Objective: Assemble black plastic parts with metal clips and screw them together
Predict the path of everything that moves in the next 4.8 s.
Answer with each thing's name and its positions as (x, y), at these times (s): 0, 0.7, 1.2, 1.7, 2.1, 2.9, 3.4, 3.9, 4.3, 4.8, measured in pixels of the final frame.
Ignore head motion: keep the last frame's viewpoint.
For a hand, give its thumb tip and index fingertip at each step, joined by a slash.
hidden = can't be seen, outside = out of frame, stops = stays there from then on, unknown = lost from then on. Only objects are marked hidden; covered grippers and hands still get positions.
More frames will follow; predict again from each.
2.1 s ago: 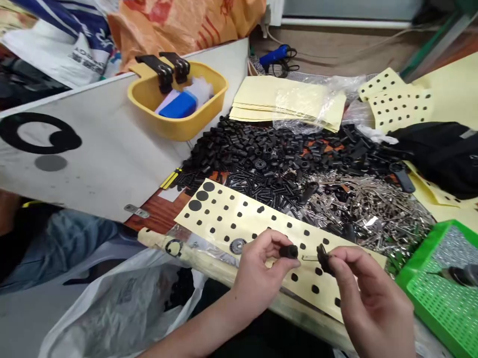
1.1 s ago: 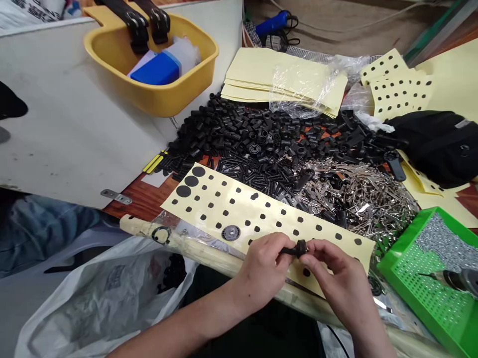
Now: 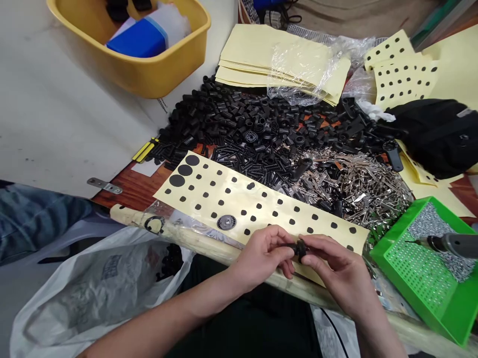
black plastic sleeve: (291, 248) (285, 249) (281, 249) (279, 246) (284, 242) (275, 245) (275, 245) (274, 243) (274, 241) (287, 239)
black round cap with metal clip: (301, 250) (297, 252) (292, 252) (287, 249) (292, 243) (286, 248) (287, 249) (285, 245) (285, 244) (298, 240)
left hand: (296, 252)/(293, 246) (289, 256)/(290, 251) (290, 252)/(285, 245) (288, 248)/(280, 243) (288, 244)/(284, 241) (290, 264)/(295, 244) (290, 265)/(297, 245) (288, 259)/(294, 243) (288, 259)/(295, 243) (289, 242)/(292, 235)
right hand: (302, 255)/(299, 241) (297, 256)/(296, 247) (289, 257)/(290, 240) (289, 254)/(280, 231) (303, 252)/(299, 237) (296, 253)/(292, 255) (297, 254)/(290, 256) (297, 251)/(290, 252) (296, 249)/(290, 254) (307, 244)/(303, 248)

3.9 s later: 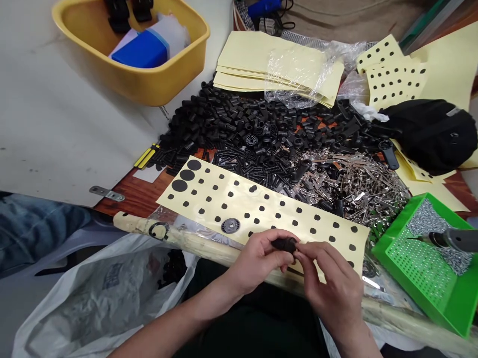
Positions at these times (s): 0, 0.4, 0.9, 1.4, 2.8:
black plastic sleeve: (279, 244) (279, 243) (291, 240) (291, 245) (293, 252)
black round cap with metal clip: (291, 246) (290, 244) (302, 241) (302, 246) (305, 252)
left hand: (293, 259)/(299, 243) (294, 260)/(299, 243) (294, 243)/(296, 235) (294, 249)/(298, 246) (291, 260)/(297, 253)
right hand: (302, 251)/(295, 253) (301, 249)/(296, 254) (311, 244)/(307, 247) (300, 253)/(300, 239) (303, 252)/(305, 264)

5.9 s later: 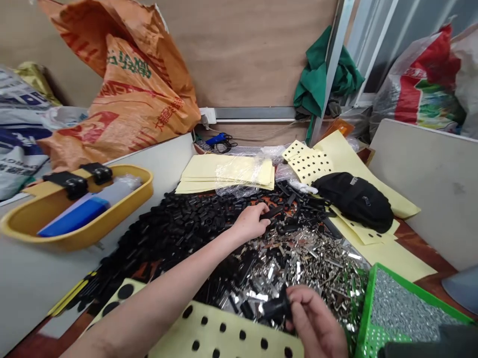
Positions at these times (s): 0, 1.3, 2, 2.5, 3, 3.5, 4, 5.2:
black plastic sleeve: (274, 309) outside outside hidden hidden hidden hidden hidden
black round cap with metal clip: (287, 304) outside outside outside outside outside outside outside
black plastic lever handle: (274, 212) outside outside outside outside outside outside outside
left hand: (271, 221)/(271, 215) outside/(216, 356) outside/(229, 334) outside/(229, 334) outside outside outside outside
right hand: (295, 300)/(291, 299) outside outside outside outside outside outside outside

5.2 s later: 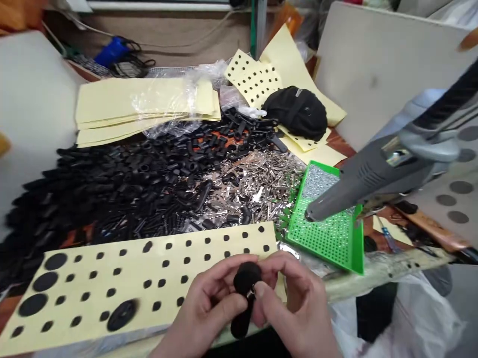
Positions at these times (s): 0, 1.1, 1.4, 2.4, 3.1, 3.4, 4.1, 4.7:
black round cap with metal clip: (249, 278) (264, 246) (262, 245) (262, 244) (261, 243) (260, 244) (260, 246) (262, 251)
black plastic lever handle: (243, 308) (255, 276) (253, 276) (258, 275) (256, 275) (254, 279) stops
grey electric screwdriver: (381, 171) (388, 201) (391, 216) (383, 211) (380, 222) (367, 227) (327, 243) (327, 228)
left hand: (249, 296)/(254, 262) (268, 249)/(269, 255) (265, 249)/(266, 256) (265, 245)/(268, 238) (266, 245)/(269, 245) (264, 247)/(267, 249) (265, 250)/(268, 249) (268, 252)/(270, 250)

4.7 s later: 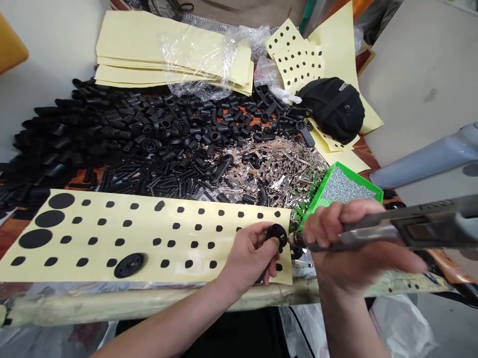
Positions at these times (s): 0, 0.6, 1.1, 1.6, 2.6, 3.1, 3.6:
black round cap with metal clip: (277, 236) (275, 229) (276, 230) (278, 234) (276, 238) (278, 237) (258, 237)
black plastic lever handle: (266, 263) (265, 258) (267, 258) (268, 245) (265, 248) (266, 246) (248, 259)
grey electric screwdriver: (407, 227) (427, 222) (420, 220) (406, 222) (368, 227) (413, 228) (450, 241)
left hand: (285, 238)/(284, 237) (281, 233)/(280, 238) (282, 233)/(283, 234) (284, 239)/(284, 231) (276, 245)/(283, 243) (281, 242)/(285, 237) (266, 269)/(258, 221)
right hand: (451, 266)/(359, 226) (407, 222)/(378, 214) (391, 221)/(373, 212) unknown

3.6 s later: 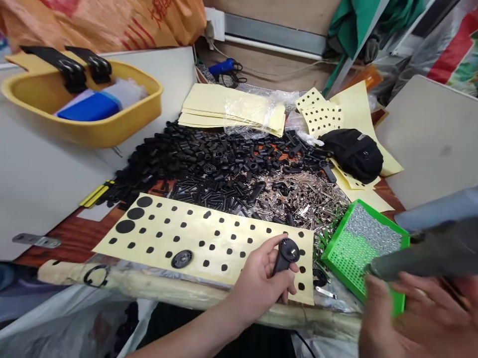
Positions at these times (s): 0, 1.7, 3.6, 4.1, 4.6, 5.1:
black round cap with metal clip: (290, 250) (108, 288) (107, 227) (114, 216) (136, 219) (233, 255)
black plastic lever handle: (281, 266) (94, 303) (95, 233) (112, 230) (119, 234) (219, 268)
round black adhesive pad: (135, 213) (135, 213) (135, 213) (129, 223) (163, 204) (245, 252)
left hand: (298, 275)/(288, 238) (105, 301)/(136, 273) (88, 242)/(124, 219) (95, 236)/(125, 222) (137, 230)/(157, 208) (234, 269)/(235, 238)
right hand: (340, 271)/(421, 258) (132, 287)/(127, 262) unknown

